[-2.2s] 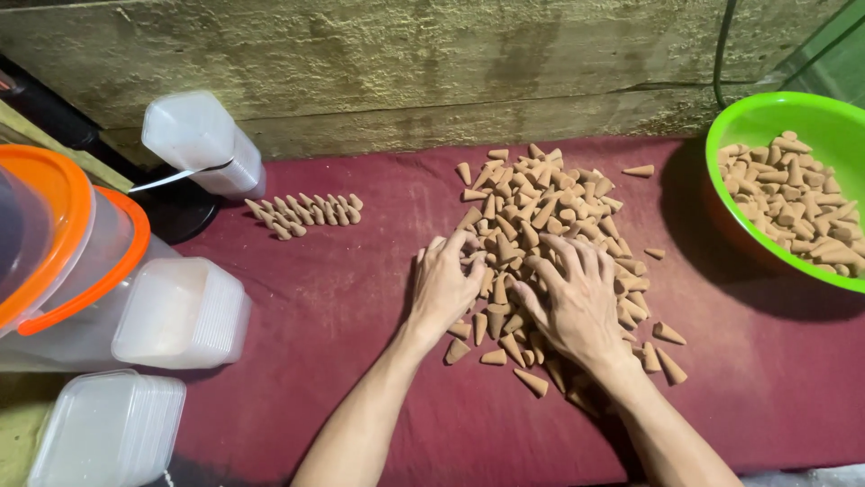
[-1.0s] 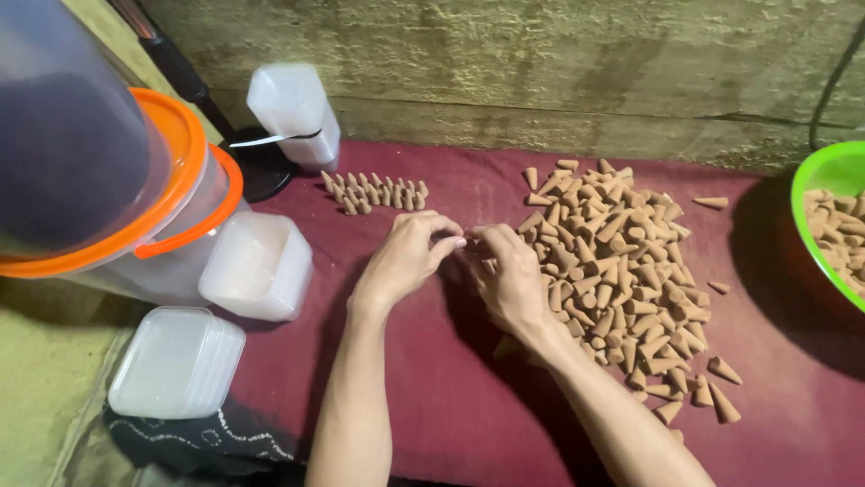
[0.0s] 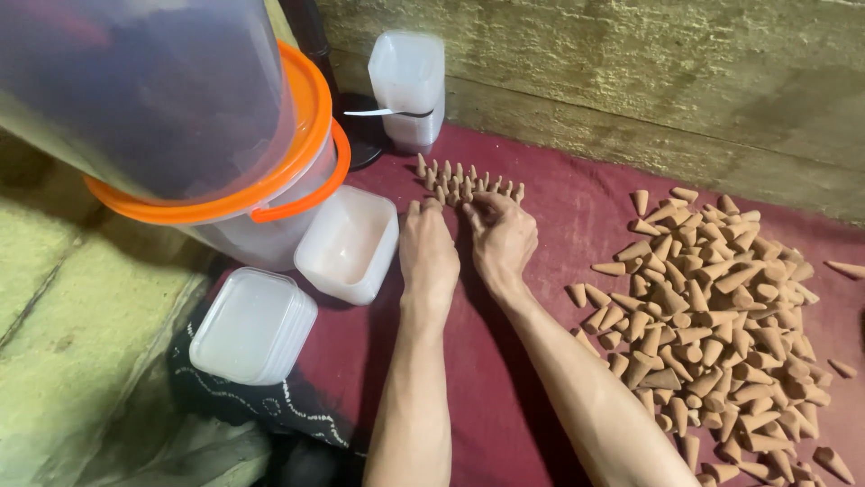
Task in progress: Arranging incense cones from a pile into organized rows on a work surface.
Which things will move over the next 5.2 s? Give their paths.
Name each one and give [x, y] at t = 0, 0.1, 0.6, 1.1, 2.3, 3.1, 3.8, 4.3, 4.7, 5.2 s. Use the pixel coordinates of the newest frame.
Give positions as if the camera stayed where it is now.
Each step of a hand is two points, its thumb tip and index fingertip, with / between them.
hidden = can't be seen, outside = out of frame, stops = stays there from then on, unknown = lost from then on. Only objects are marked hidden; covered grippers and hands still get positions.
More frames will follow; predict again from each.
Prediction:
left hand: [443, 245]/[437, 213] [444, 242]/[438, 211] [440, 237]/[441, 212] [440, 241]/[440, 212] [490, 238]/[486, 208] [632, 327]/[642, 308] [647, 305]/[653, 294] [617, 272]/[628, 273] [621, 287]/[650, 273] [579, 292]/[583, 280]
right hand: [468, 207]/[472, 199] [465, 207]/[471, 198] [462, 208]/[468, 200] [464, 209]/[471, 199] [500, 260]/[513, 242] [701, 344]/[712, 310] [660, 365]/[674, 323] [672, 365]/[695, 325] [673, 367]/[694, 327] [641, 358]/[648, 331]

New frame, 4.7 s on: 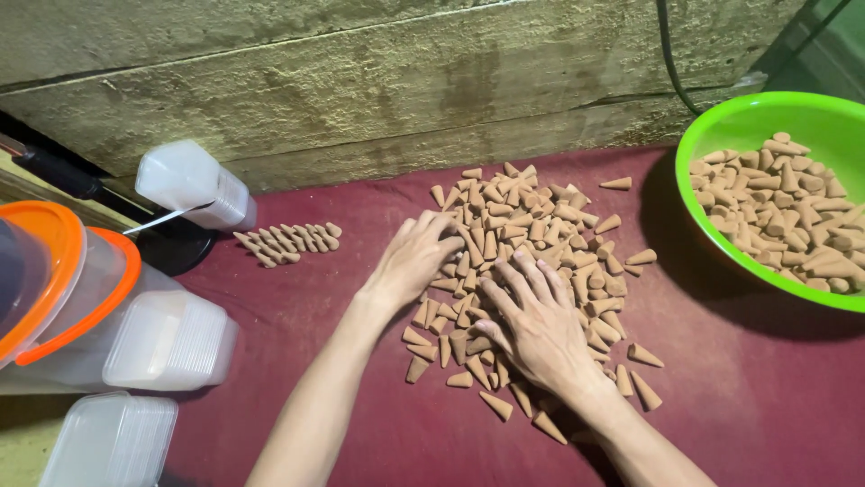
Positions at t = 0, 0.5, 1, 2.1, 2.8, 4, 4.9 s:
brown incense cone: hidden [368, 297] [300, 260] [302, 251] stops
left hand: [441, 270]/[457, 249] [365, 294]/[371, 282] [298, 262]/[297, 258] [306, 287]/[296, 280] [302, 286]/[268, 267] [317, 288]/[302, 274] [507, 291]/[506, 276]
right hand: [474, 325]/[483, 283] [413, 331]/[416, 306] [299, 272]/[299, 255] [308, 255]/[307, 247] [307, 259]/[307, 251] [330, 288]/[339, 277] [532, 282]/[533, 267]

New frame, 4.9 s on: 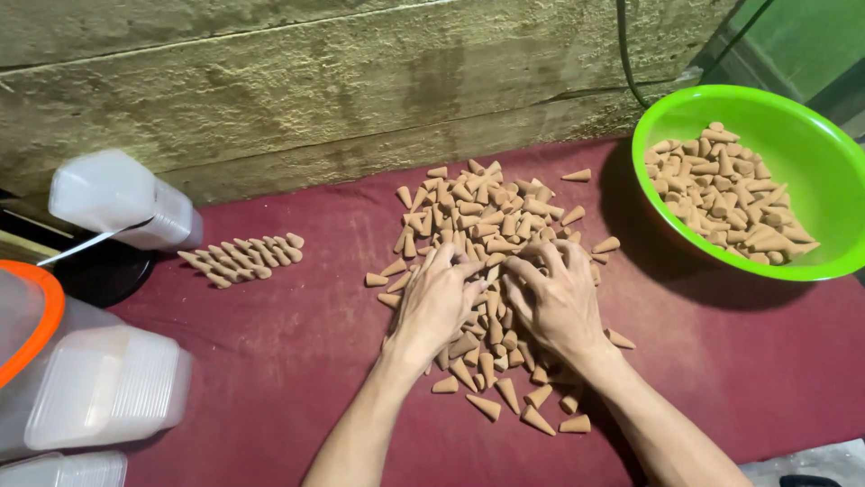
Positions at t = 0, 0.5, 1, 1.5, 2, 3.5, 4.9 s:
brown incense cone: hidden hidden [507, 272] [416, 262] [271, 265] stops
left hand: [484, 290]/[481, 275] [486, 278]/[482, 279] [501, 283]/[506, 272] [410, 275]/[411, 256] [272, 279]/[267, 264] [275, 289]/[272, 272] [469, 294]/[475, 289]
right hand: [509, 279]/[509, 264] [513, 281]/[507, 271] [509, 289]/[509, 276] [423, 273]/[423, 254] [284, 272]/[287, 258] [283, 272]/[282, 262] [488, 311]/[486, 294]

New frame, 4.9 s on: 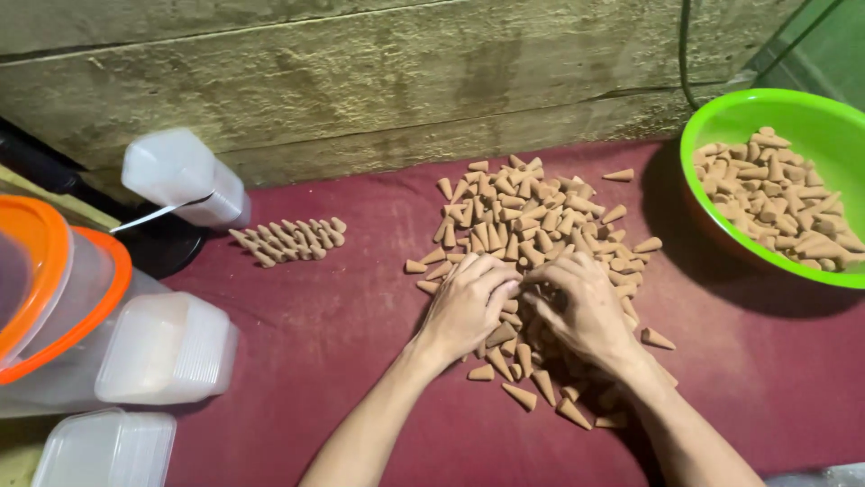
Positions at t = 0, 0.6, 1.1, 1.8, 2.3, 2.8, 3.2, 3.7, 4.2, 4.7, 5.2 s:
brown incense cone: hidden hidden hidden [491, 295] [411, 304] [330, 252] stops
left hand: [513, 284]/[519, 279] [518, 295]/[520, 280] [516, 279]/[521, 269] [495, 306]/[501, 297] [413, 314]/[417, 291] [337, 260]/[336, 256] [335, 270]/[324, 258] [334, 269]/[323, 257] [330, 269]/[322, 259] [345, 270]/[338, 258] [458, 378]/[458, 325]
right hand: [529, 302]/[528, 285] [521, 312]/[530, 290] [533, 295]/[539, 280] [503, 322]/[510, 297] [438, 341]/[423, 295] [346, 270]/[344, 253] [344, 260]/[342, 245] [341, 258]/[334, 244] [341, 261]/[342, 253] [377, 272]/[384, 260] [505, 300]/[506, 285]

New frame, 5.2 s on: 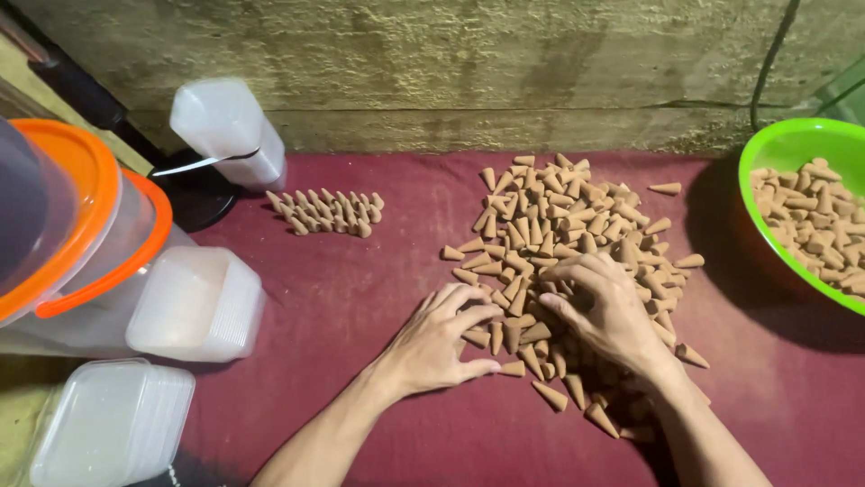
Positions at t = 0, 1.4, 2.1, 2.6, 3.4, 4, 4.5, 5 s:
brown incense cone: hidden hidden hidden hidden hidden [518, 371] [497, 306] [387, 218]
left hand: [494, 372]/[499, 318] [537, 298]/[529, 287] [524, 317]/[524, 299] [522, 318]/[512, 311] [534, 291]/[525, 300] [530, 303]/[523, 297] [434, 253]/[430, 244] [326, 233]/[323, 235]
right hand: [546, 298]/[548, 283] [555, 307]/[560, 283] [555, 306]/[555, 283] [551, 308]/[552, 288] [533, 318]/[537, 299] [534, 399]/[514, 381] [500, 317]/[489, 308] [384, 231]/[386, 216]

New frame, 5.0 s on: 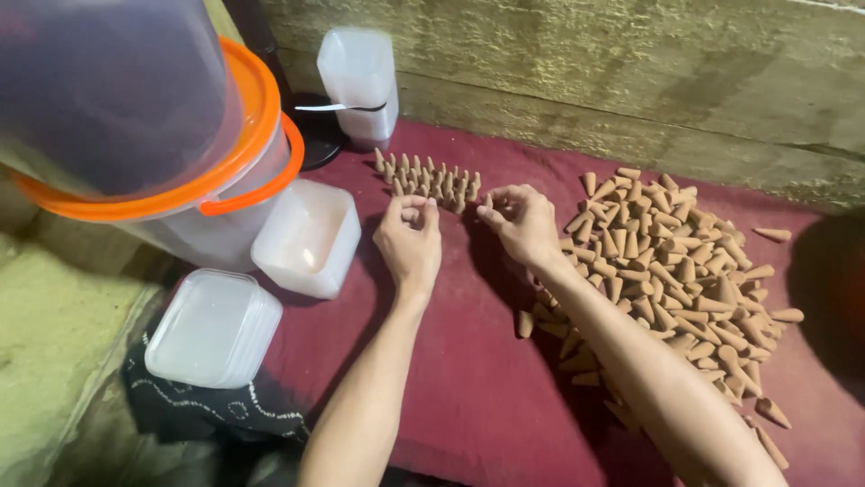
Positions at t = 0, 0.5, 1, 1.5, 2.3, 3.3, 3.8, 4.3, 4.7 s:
brown incense cone: [488, 202] [476, 204] [470, 203] [469, 206] [471, 206] hidden hidden hidden hidden
brown incense cone: hidden hidden hidden hidden hidden hidden [743, 279] [753, 276] [800, 279]
left hand: [430, 203]/[426, 204] [438, 218]/[436, 215] [442, 219]/[440, 216] [450, 219]/[445, 217] [454, 216]/[446, 217] [757, 285]/[751, 260] [730, 292]/[736, 262] [733, 287]/[736, 252] [806, 286]/[811, 273]
right hand: [480, 213]/[485, 199] [470, 215]/[475, 201] [464, 213]/[471, 201] [461, 215]/[471, 201] [478, 228]/[492, 208] [777, 277]/[773, 259] [743, 283]/[741, 271] [748, 285]/[756, 273] [781, 291]/[799, 271]

